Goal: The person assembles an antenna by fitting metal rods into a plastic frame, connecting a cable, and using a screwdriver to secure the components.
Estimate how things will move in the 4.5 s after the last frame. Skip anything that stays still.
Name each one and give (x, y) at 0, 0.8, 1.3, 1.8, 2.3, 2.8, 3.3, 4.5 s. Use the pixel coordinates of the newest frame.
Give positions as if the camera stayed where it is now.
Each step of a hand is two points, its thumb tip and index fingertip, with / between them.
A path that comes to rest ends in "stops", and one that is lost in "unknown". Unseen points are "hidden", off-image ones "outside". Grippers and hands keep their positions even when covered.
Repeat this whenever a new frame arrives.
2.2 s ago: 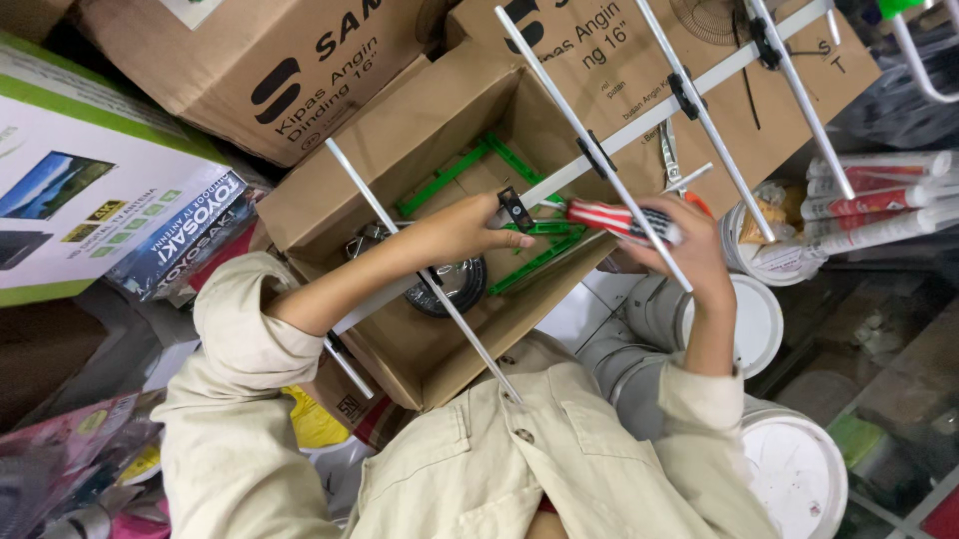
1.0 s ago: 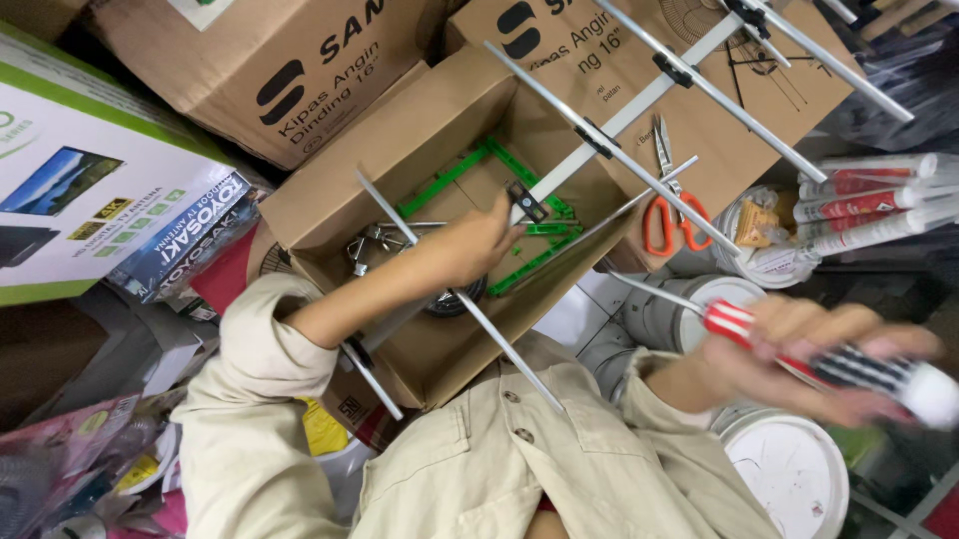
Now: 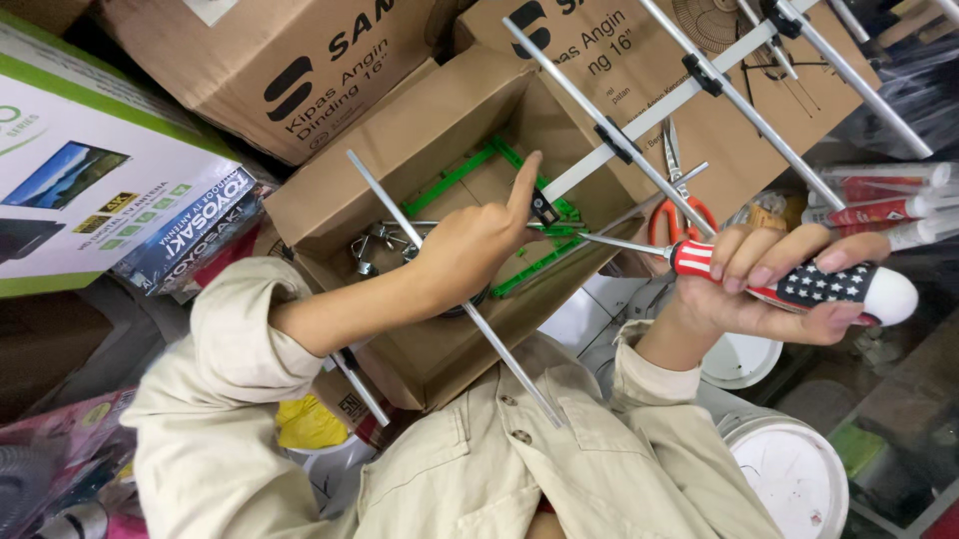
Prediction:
stars-and-stripes screwdriver: (734, 268) (649, 249) (625, 220) (661, 240) (629, 278) (633, 264) (616, 264) (607, 279)
left hand: (532, 238)/(524, 162) (518, 234)/(521, 226) (503, 219)/(504, 190) (506, 219)/(503, 192) (515, 213)/(498, 205) (515, 214)/(503, 202) (516, 214)/(500, 203) (513, 212)/(503, 192)
right hand: (854, 316)/(829, 262) (699, 250)/(696, 221) (670, 217)/(665, 194) (738, 255)/(722, 208) (654, 340)/(705, 287) (667, 331)/(713, 274) (633, 325)/(677, 271) (635, 310)/(653, 295)

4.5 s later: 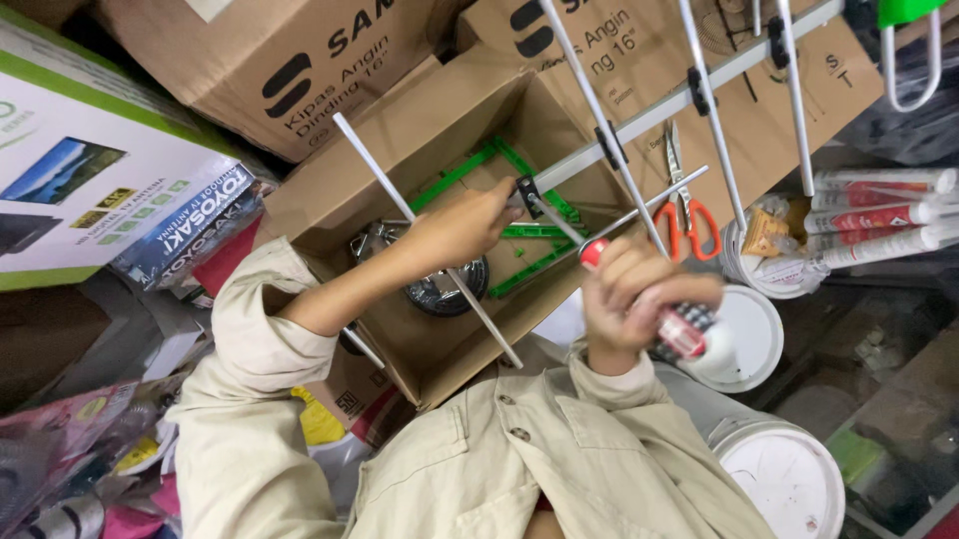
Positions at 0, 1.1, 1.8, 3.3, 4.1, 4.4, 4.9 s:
stars-and-stripes screwdriver: (617, 275) (626, 246) (636, 259) (633, 260) (621, 254) (616, 283) (629, 257)
left hand: (521, 213)/(512, 194) (519, 220)/(532, 185) (521, 227)/(530, 190) (520, 230)/(531, 191) (538, 229)/(534, 187) (533, 226)/(533, 187) (535, 234)/(535, 192)
right hand: (644, 305)/(662, 292) (670, 320)/(654, 288) (691, 334)/(673, 280) (678, 330)/(670, 281) (664, 319)/(657, 275) (681, 354)/(674, 299) (681, 346)/(653, 304)

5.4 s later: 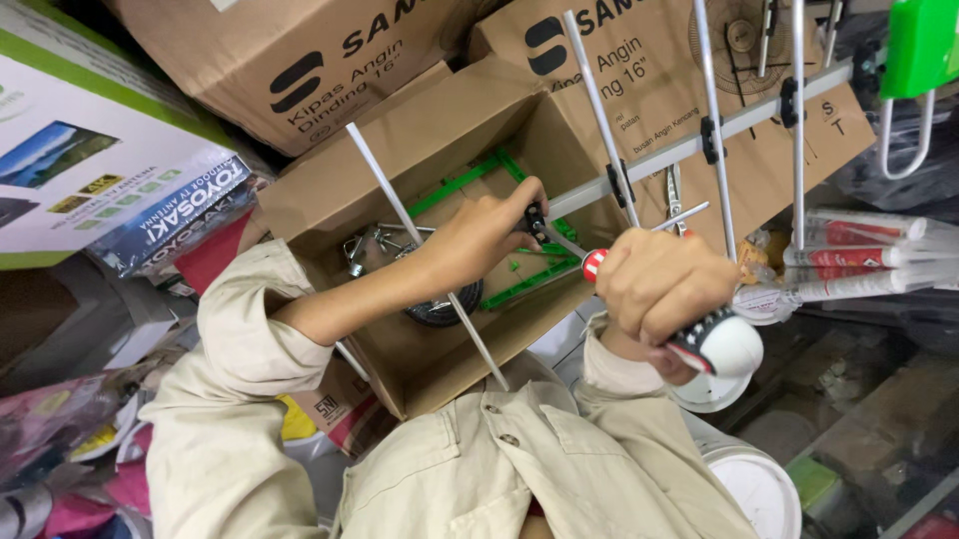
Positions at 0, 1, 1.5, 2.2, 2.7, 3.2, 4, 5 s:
stars-and-stripes screwdriver: (626, 284) (628, 315) (651, 294) (657, 301) (628, 288) (619, 305) (620, 294) (634, 284)
right hand: (648, 357)/(651, 338) (679, 427)/(657, 390) (734, 381)/(710, 360) (770, 349)/(739, 324) (700, 390)/(659, 362) (662, 399)/(639, 351) (667, 397)/(650, 361) (716, 386)/(673, 345)

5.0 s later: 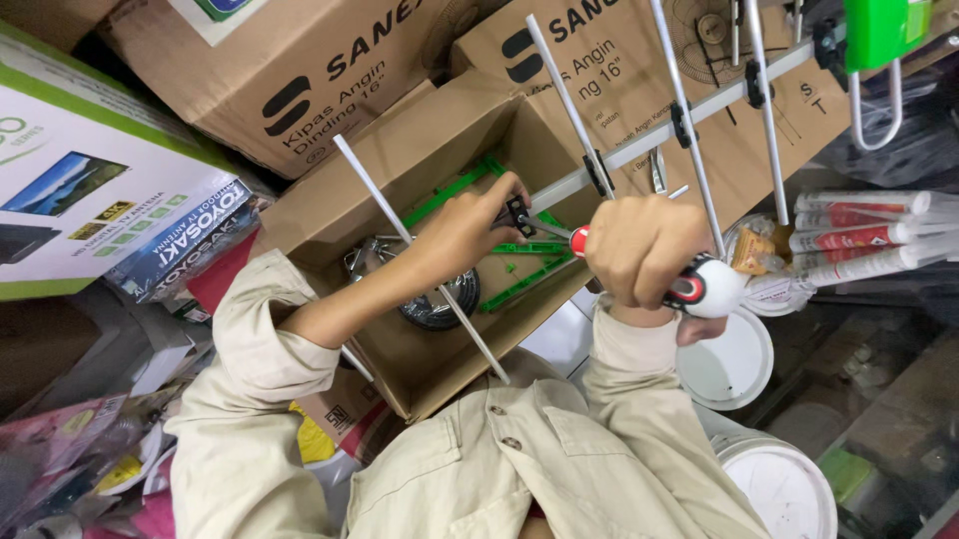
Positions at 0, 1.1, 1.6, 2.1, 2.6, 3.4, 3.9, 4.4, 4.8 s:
stars-and-stripes screwdriver: (614, 253) (601, 275) (617, 238) (637, 247) (691, 347) (544, 299) (513, 256) (492, 277) (492, 277)
left hand: (522, 242)/(518, 199) (522, 242)/(520, 200) (524, 243)/(521, 200) (523, 244)/(519, 201) (520, 249)/(520, 204) (521, 217)/(515, 207) (522, 208)/(535, 189) (505, 191)/(507, 194) (494, 203)/(507, 190)
right hand: (698, 341)/(656, 309) (646, 343)/(631, 296) (690, 309)/(661, 265) (707, 325)/(687, 283) (764, 439)/(736, 372) (518, 324)/(539, 291) (529, 286)/(519, 256) (517, 257)/(538, 228) (505, 235)/(523, 231)

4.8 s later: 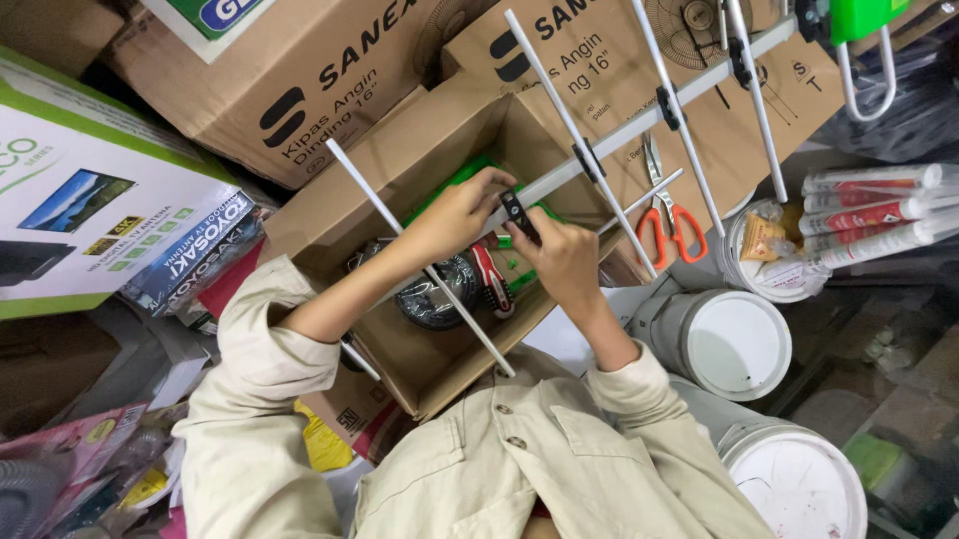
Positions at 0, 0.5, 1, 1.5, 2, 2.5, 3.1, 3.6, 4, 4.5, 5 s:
aluminium TV antenna with black clips: (587, 159) (588, 161) (591, 161) (586, 159) (583, 147) (574, 139) stops
thin aluminium rod: (602, 228) (602, 228) (602, 228) (605, 231) (614, 239) (616, 256) (597, 314) (529, 210) (510, 200) (509, 203) (500, 190)
left hand: (496, 198)/(508, 185) (499, 197)/(511, 184) (496, 197)/(510, 184) (497, 197)/(515, 183) (492, 189)/(514, 181) (489, 186)/(512, 183) (482, 197)/(498, 181) (492, 213)/(489, 181) (505, 146)/(511, 174) (495, 153)/(500, 178) (504, 156)/(501, 179)
right hand: (507, 229)/(525, 224) (508, 226)/(525, 220) (508, 228)/(523, 217) (562, 240)/(569, 223) (584, 264)/(580, 259) (599, 256)/(593, 248) (620, 320)/(610, 310) (548, 229)/(533, 237) (529, 213)/(520, 230) (517, 217)/(508, 224) (516, 210)/(508, 229)

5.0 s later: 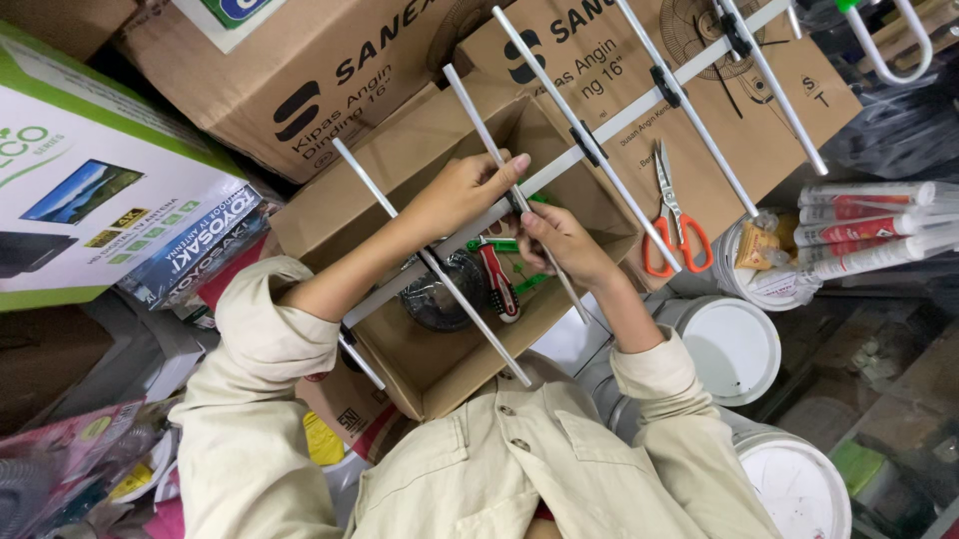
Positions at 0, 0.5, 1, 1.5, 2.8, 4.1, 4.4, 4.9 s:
left hand: (519, 162)/(513, 185) (521, 162)/(514, 189) (530, 168)/(514, 190) (528, 171)/(514, 190) (525, 171)/(499, 198) (522, 171)/(499, 212) stops
right hand: (527, 215)/(518, 234) (532, 218)/(522, 235) (535, 226)/(521, 235) (534, 224)/(528, 241) (532, 207)/(528, 203) (531, 204)/(533, 208) stops

